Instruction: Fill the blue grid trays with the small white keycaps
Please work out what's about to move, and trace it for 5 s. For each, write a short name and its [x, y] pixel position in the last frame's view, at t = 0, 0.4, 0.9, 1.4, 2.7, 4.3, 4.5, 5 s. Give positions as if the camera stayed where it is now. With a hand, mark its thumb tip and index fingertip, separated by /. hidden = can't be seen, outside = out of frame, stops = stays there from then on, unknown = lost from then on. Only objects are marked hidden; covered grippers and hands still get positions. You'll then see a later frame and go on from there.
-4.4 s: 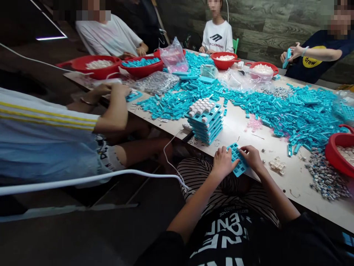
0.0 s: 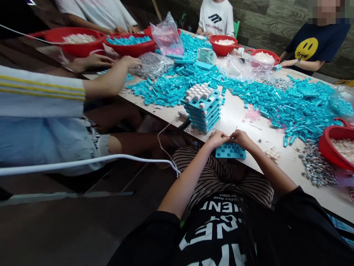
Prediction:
blue grid tray: [231, 151] [232, 147] [231, 149] [232, 149] [243, 155] stops
left hand: [231, 138]/[228, 139] [230, 142]/[228, 138] [230, 142]/[230, 137] [230, 141]/[229, 137] [247, 136]/[246, 140] [247, 145]/[243, 144] [246, 143]/[243, 144] [246, 150]/[244, 147]
right hand: [229, 140]/[229, 138] [253, 148]/[250, 144] [234, 140]/[232, 138] [238, 137]/[238, 130] [248, 141]/[247, 139] [253, 144]/[250, 141] [266, 151]/[264, 146] [261, 146]/[260, 144]

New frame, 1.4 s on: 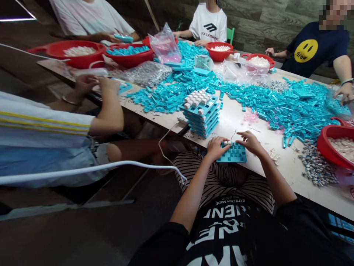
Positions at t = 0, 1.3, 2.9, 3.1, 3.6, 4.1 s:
blue grid tray: [232, 153] [243, 159] [244, 159] [244, 159] [244, 161] [245, 162]
left hand: [230, 145]/[229, 141] [246, 139]/[245, 144] [247, 148]/[243, 147] [246, 146]/[242, 147] [246, 153]/[244, 150] [246, 153]/[245, 149]
right hand: [238, 141]/[238, 134] [248, 145]/[246, 143] [252, 148]/[249, 145] [266, 154]/[264, 149] [261, 149]/[260, 147] [248, 153]/[246, 152]

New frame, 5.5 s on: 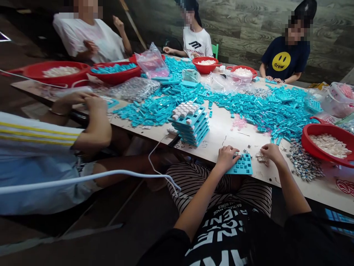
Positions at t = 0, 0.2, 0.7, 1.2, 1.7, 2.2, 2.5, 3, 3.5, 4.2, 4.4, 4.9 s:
blue grid tray: [239, 164] [238, 164] [238, 164] [240, 165] [238, 166] [235, 168] [230, 169] [229, 165] [229, 157] [236, 158] [234, 153] [234, 152]
left hand: [240, 156]/[239, 152] [242, 148]/[243, 148] [244, 150]/[242, 145] [241, 162]/[243, 153] [239, 164]/[243, 156] [238, 160]/[238, 157] [232, 160]/[231, 156] [229, 156]/[225, 149] [225, 150]/[224, 147] [230, 161]/[231, 156] [227, 156]/[226, 152] [227, 161]/[229, 174]
right hand: [261, 149]/[261, 151] [251, 148]/[251, 146] [244, 152]/[243, 150] [243, 155]/[243, 155] [241, 157]/[243, 158] [250, 157]/[249, 151] [247, 159]/[250, 151] [242, 154]/[246, 144] [244, 152]/[245, 150] [242, 155]/[240, 152] [236, 163]/[235, 159] [232, 164]/[231, 161]

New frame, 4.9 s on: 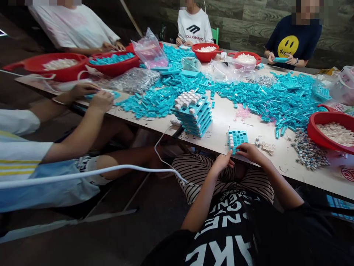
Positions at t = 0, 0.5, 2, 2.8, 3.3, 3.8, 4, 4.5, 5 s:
blue grid tray: [238, 142] [237, 147] [235, 147] [235, 148] [236, 150] [234, 148] stops
left hand: [232, 150]/[234, 163] [231, 155]/[235, 164] [235, 157]/[236, 163] [233, 157]/[233, 165] [227, 150]/[234, 157] [228, 156]/[225, 167] [234, 155]/[233, 163] [227, 148]/[232, 160] [229, 155]/[228, 164]
right hand: [237, 153]/[236, 151] [254, 147]/[253, 144] [234, 159]/[232, 159] [232, 161]/[232, 163] [256, 141]/[256, 137] [234, 155]/[236, 151] [228, 162]/[232, 159] [230, 154]/[229, 155] [232, 153]/[232, 154]

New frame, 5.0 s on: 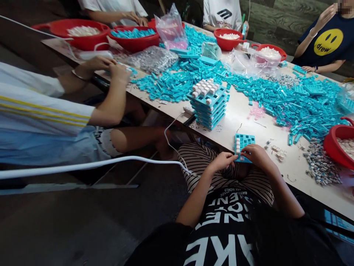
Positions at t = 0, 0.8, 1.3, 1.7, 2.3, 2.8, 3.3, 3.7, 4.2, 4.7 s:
left hand: [239, 155]/[235, 163] [239, 156]/[237, 162] [240, 157]/[239, 163] [240, 157]/[239, 163] [241, 156]/[240, 162] [240, 158]/[241, 162] [242, 157]/[242, 160] [239, 150]/[243, 157] [238, 148]/[241, 156] [235, 150]/[240, 156]
right hand: [241, 154]/[242, 154] [244, 155]/[242, 155] [273, 146]/[272, 145] [270, 148]/[273, 143] [270, 147]/[273, 149] unknown

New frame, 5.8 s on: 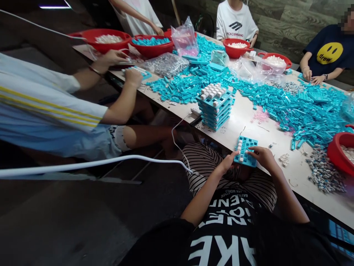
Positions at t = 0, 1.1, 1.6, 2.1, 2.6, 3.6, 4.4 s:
right hand: [249, 152]/[248, 150] [243, 156]/[243, 157] [242, 157]/[243, 158] [243, 156]/[243, 158] [242, 157]/[244, 158] [266, 147]/[265, 149] [270, 147]/[274, 148]

